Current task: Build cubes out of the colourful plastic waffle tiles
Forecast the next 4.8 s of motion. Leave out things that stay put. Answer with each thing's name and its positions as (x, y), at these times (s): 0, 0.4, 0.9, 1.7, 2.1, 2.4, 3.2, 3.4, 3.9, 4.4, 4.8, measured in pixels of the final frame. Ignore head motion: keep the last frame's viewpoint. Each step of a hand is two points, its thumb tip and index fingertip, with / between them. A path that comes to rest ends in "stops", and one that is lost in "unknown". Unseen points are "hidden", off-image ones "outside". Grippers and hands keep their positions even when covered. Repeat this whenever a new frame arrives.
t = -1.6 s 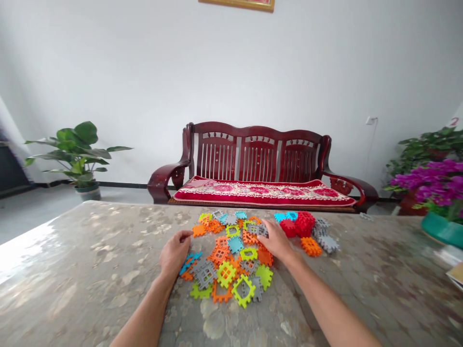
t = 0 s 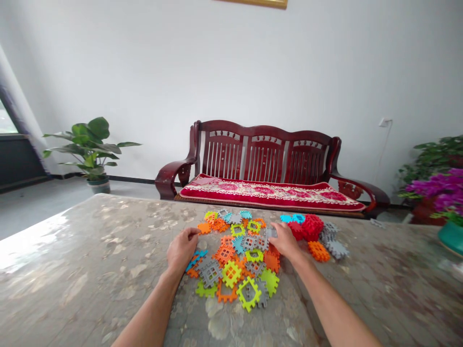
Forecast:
grey waffle tile: (270, 232) (273, 240) (274, 240) (344, 245) (340, 246) stops
blue frame tile: (196, 259) (196, 259) (196, 259) (196, 259) (196, 259) (196, 259) (196, 259) (196, 259) (196, 259) (196, 259) (205, 253)
left hand: (195, 236)/(198, 233) (196, 236)/(198, 234) (196, 236)/(198, 234) (196, 236)/(197, 234) (196, 236)/(197, 234) (196, 236)/(197, 234) (196, 236)/(198, 235) (196, 237)/(198, 235) (196, 236)/(199, 234) (207, 237)/(203, 231) (222, 303)/(217, 246)
right hand: (272, 239)/(270, 226) (288, 251)/(278, 241) (275, 246)/(277, 233) (340, 250)/(350, 240) (337, 251)/(347, 241) (333, 252)/(350, 244) (345, 253)/(350, 239) (334, 254)/(328, 238) (286, 254)/(280, 242) (283, 251)/(276, 246) (285, 250)/(278, 245)

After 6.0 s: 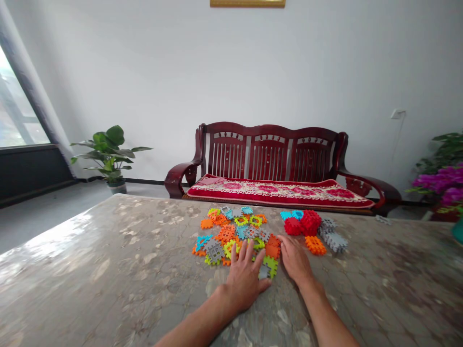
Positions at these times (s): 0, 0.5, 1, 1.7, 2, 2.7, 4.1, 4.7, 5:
grey lattice tile: (263, 235) (263, 235) (266, 232) (288, 248) (300, 278) (293, 253) (333, 225) (328, 224) hidden
left hand: (273, 284)/(266, 252) (197, 230)/(198, 224) (196, 231)/(198, 228) stops
right hand: (284, 244)/(275, 238) (276, 244)/(273, 234) (267, 238)/(269, 226) (296, 229)/(291, 225) (299, 246)/(294, 242) (293, 256)/(290, 242) (331, 224)/(341, 217) (328, 220)/(334, 211) (330, 222)/(328, 214)

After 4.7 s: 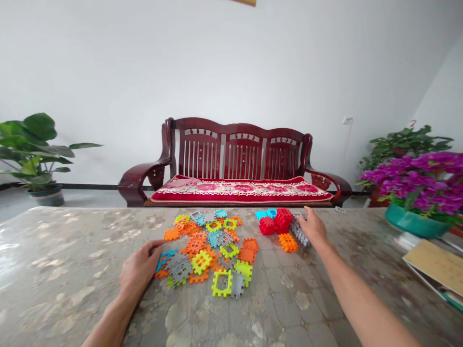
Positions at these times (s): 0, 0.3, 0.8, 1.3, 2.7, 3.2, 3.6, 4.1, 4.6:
solid grey tile: (237, 284) (237, 284) (237, 284) (237, 284) (237, 284) (237, 284) (238, 286) (238, 258) (262, 253)
lime green frame tile: (222, 282) (222, 282) (222, 282) (222, 282) (222, 282) (222, 282) (222, 282) (220, 255) (208, 258)
left hand: (162, 246)/(163, 244) (161, 246)/(163, 244) (161, 247)/(165, 244) (162, 247)/(166, 244) (167, 248)/(171, 245) (178, 252)/(180, 248) (176, 251)/(180, 248) stops
right hand: (299, 216)/(304, 207) (301, 218)/(298, 210) (254, 253)/(252, 238) (255, 253)/(253, 248) (258, 252)/(255, 247) (242, 272)/(241, 260) (240, 303)/(228, 277) (243, 258)/(239, 254) (265, 243)/(260, 240)

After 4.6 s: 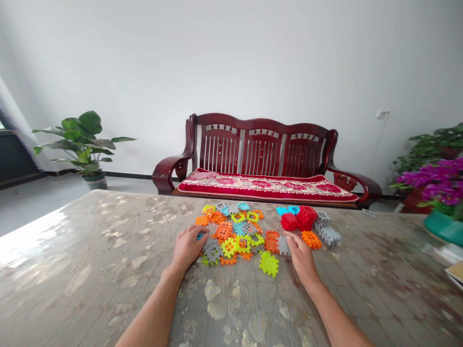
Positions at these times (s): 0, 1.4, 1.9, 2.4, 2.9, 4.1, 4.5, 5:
grey waffle tile: (257, 248) (257, 244) (254, 245) (255, 241) (256, 240) (285, 247) hidden hidden
grey lattice tile: (250, 229) (250, 229) (250, 229) (250, 229) (250, 229) (250, 229) (250, 229) (263, 222)
right hand: (288, 237)/(282, 234) (260, 249)/(252, 246) (258, 250)/(252, 245) (257, 249)/(252, 249) (260, 240)/(257, 240) (292, 240)/(288, 241) (265, 236)/(263, 227) (270, 224)/(266, 221)

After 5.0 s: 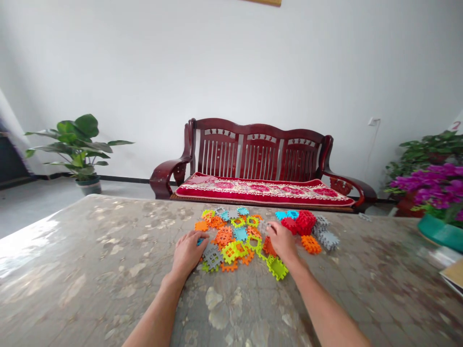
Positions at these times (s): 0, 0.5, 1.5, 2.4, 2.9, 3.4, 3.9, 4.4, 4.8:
grey lattice tile: (264, 227) (291, 247) (311, 238) (347, 253) (330, 225) (326, 220) hidden hidden hidden
dark grey waffle tile: hidden hidden hidden (338, 263) (338, 263) (338, 263) (338, 263) (339, 264) (329, 255)
right hand: (270, 228)/(266, 226) (297, 246)/(292, 239) (307, 245)/(314, 228) (338, 256)/(352, 245) (327, 226)/(340, 218) (319, 220)/(329, 213) (337, 228)/(341, 221) (342, 271)/(342, 256) (331, 264)/(334, 246)

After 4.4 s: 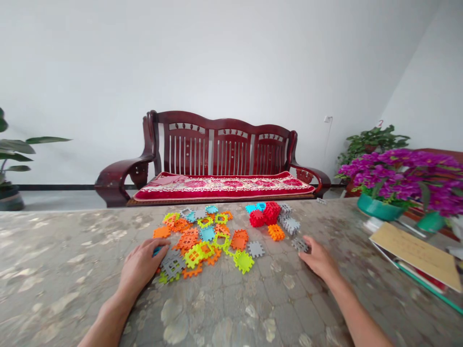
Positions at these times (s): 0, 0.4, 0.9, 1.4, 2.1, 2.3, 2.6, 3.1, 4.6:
dark grey waffle tile: (300, 246) (291, 240) (259, 236) (254, 234) stops
grey lattice tile: (172, 264) (172, 264) (172, 264) (172, 264) (174, 267) (172, 264) (173, 261) (174, 255) (171, 254)
left hand: (167, 246)/(169, 245) (167, 246)/(169, 245) (166, 246)/(169, 245) (167, 246)/(170, 245) (181, 251)/(176, 254) (178, 257)/(176, 255) (172, 261)/(177, 251) (177, 252)/(181, 245) (178, 259)/(179, 246)
right hand: (303, 252)/(303, 238) (293, 247)/(296, 231) (264, 240)/(263, 229) (266, 244)/(257, 239) (265, 243)/(257, 236) (262, 243)/(256, 237) (261, 243)/(256, 237) (261, 244)/(255, 238) (261, 245)/(253, 242)

